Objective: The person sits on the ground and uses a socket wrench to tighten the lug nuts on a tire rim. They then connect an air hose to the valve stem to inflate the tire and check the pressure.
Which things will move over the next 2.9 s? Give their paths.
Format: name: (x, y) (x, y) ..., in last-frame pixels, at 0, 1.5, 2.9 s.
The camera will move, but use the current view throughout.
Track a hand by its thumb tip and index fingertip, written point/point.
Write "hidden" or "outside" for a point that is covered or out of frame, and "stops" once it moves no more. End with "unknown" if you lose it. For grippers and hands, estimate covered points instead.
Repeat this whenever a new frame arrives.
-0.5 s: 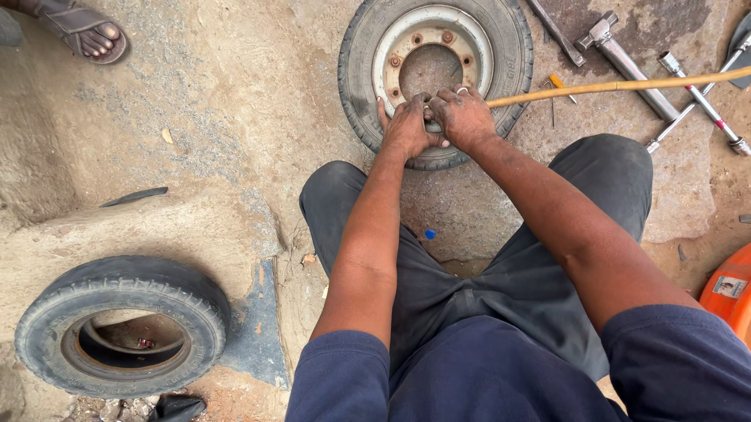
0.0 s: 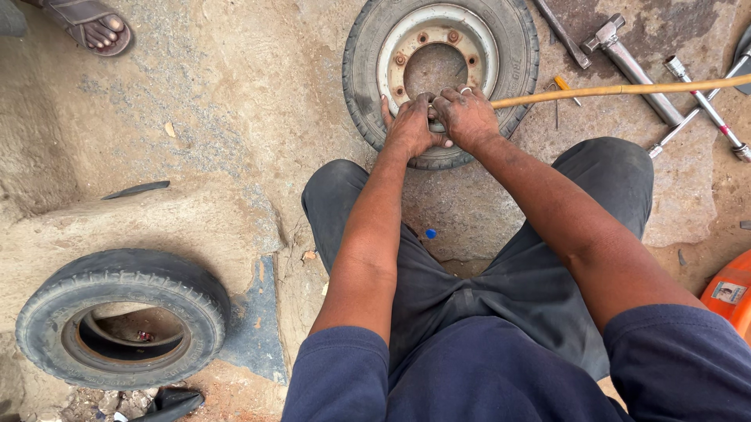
yellow-orange air hose: (617, 89) hidden outside
left hand: (452, 154)/(430, 97) (438, 156)/(417, 114) (520, 14)/outside

